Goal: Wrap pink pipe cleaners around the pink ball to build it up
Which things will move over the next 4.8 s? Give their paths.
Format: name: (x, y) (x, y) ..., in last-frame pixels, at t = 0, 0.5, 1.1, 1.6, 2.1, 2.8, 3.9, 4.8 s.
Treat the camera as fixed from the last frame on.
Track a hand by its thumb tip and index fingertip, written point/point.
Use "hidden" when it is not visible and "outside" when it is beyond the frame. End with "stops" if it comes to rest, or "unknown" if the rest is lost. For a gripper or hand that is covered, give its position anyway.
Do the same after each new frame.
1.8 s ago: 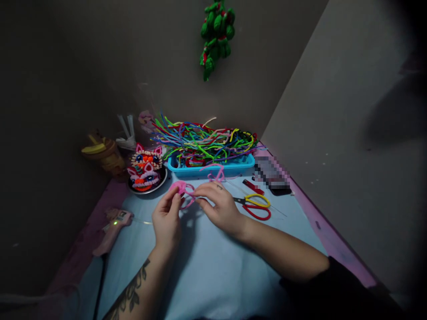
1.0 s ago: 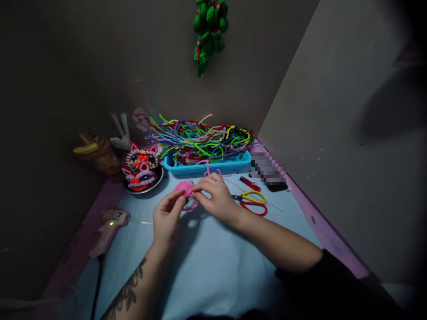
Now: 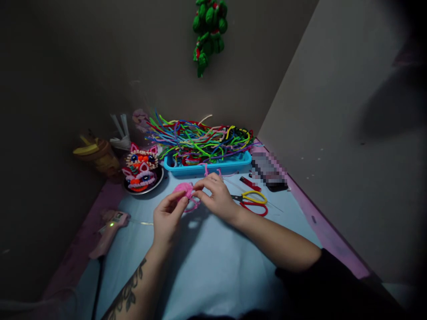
left hand: (187, 200)/(184, 193) (183, 197)/(177, 187) (189, 202)/(188, 203) (185, 202)/(170, 184) (189, 202)/(184, 188) (183, 196)/(178, 188) stops
right hand: (193, 192)/(193, 192) (194, 190)/(196, 190) (195, 192)/(196, 193) (196, 195)/(195, 195) (195, 193)/(194, 193) (211, 173)/(207, 165) (213, 166)/(217, 171) (197, 212)/(195, 204)

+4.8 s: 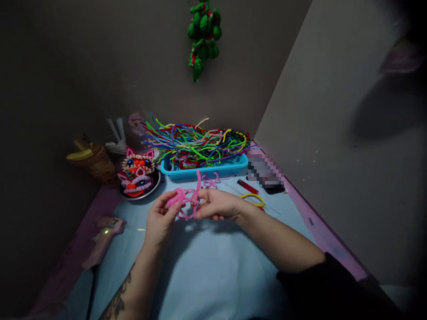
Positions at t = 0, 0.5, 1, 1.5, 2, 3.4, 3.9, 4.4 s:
pink pipe cleaner ball: (180, 199) (180, 199) (176, 197) (179, 197) (183, 199) (182, 199) (177, 198) (170, 193)
left hand: (180, 202)/(174, 194) (182, 204)/(175, 194) (178, 200)/(171, 191) (180, 201)/(174, 191) (184, 205)/(180, 195) (184, 204)/(179, 195) (179, 199)/(172, 191) (165, 194)/(162, 188)
right hand: (194, 216)/(192, 208) (190, 216)/(195, 205) (191, 211)/(189, 216) (212, 193)/(199, 194) (192, 196)/(191, 195) (192, 197)/(191, 196) (201, 194)/(201, 199) (198, 198)/(195, 196)

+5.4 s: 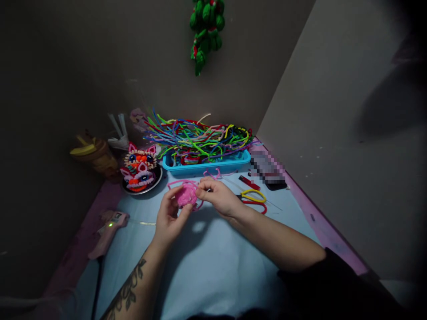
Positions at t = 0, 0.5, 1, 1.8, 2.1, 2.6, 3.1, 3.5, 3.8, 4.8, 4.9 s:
left hand: (191, 206)/(181, 187) (185, 200)/(180, 191) (187, 202)/(181, 195) (187, 200)/(184, 197) (189, 201)/(185, 197) (188, 200)/(184, 197) (187, 196)/(183, 186) (192, 200)/(186, 189) (191, 199)/(184, 187) (186, 199)/(180, 187) (186, 198)/(180, 187)
right hand: (192, 190)/(198, 197) (193, 192)/(198, 194) (194, 191)/(195, 189) (198, 192)/(194, 192) (195, 197)/(191, 196) (195, 193)/(192, 194) (194, 201)/(190, 200) (192, 195)/(194, 192) (196, 188)/(196, 187) (210, 170)/(211, 171) (208, 171)/(210, 174)

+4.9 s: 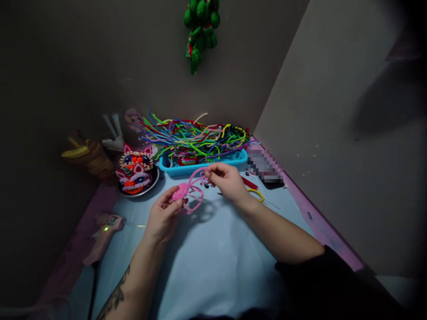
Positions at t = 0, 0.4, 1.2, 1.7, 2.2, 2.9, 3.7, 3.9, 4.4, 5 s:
right hand: (205, 172)/(207, 174) (200, 180)/(203, 182) (189, 197)/(194, 184) (196, 197)/(195, 193) (194, 226)/(181, 236) (193, 191)/(191, 192) (190, 194)/(192, 197) (191, 193)/(190, 190) (187, 202)/(187, 202) (187, 192)/(193, 193)

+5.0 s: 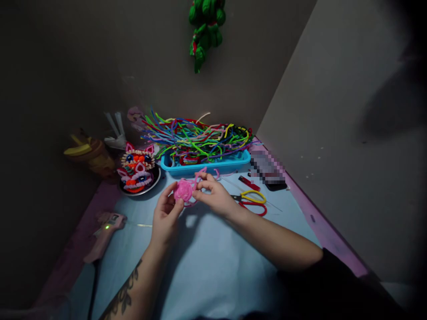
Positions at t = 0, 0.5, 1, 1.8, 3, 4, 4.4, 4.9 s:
pink pipe cleaner ball: (185, 191) (188, 185) (180, 188) (182, 191) (182, 189) (175, 188) (174, 187) (184, 191)
left hand: (183, 200)/(175, 185) (176, 197)/(166, 187) (182, 197)/(169, 184) (182, 196)/(170, 183) (180, 197)/(168, 184) (175, 194)/(163, 188) (171, 193)/(163, 188) (183, 199)/(174, 190)
right hand: (189, 193)/(195, 194) (194, 187)/(199, 190) (190, 193)/(192, 193) (208, 176)/(201, 177) (193, 193)/(193, 179) (195, 205)/(193, 206) (215, 178)/(202, 182) (194, 193)/(193, 195)

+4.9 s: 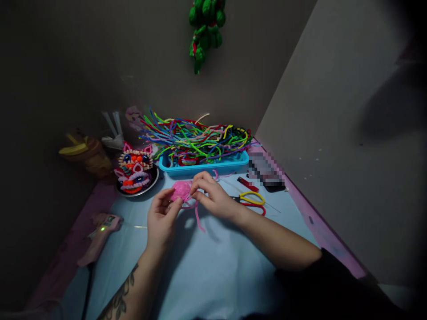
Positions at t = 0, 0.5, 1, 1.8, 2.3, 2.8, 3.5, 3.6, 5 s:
pink pipe cleaner ball: (182, 191) (183, 192) (182, 193) (179, 193) (182, 192) (188, 182) (186, 183) (189, 183) (186, 214)
left hand: (181, 199)/(172, 190) (183, 201)/(173, 191) (187, 201)/(173, 191) (182, 198)/(169, 190) (184, 201)/(171, 191) (177, 196)/(174, 190) (172, 194)/(175, 196) (175, 195)/(179, 195) (174, 197)/(173, 205)
right hand: (193, 193)/(191, 196) (192, 190)/(195, 190) (190, 192)/(192, 197) (191, 202)/(189, 204) (190, 191)/(190, 189) (198, 181)/(200, 188) (196, 184)/(193, 187) (196, 184)/(196, 186) (193, 222)/(192, 217)

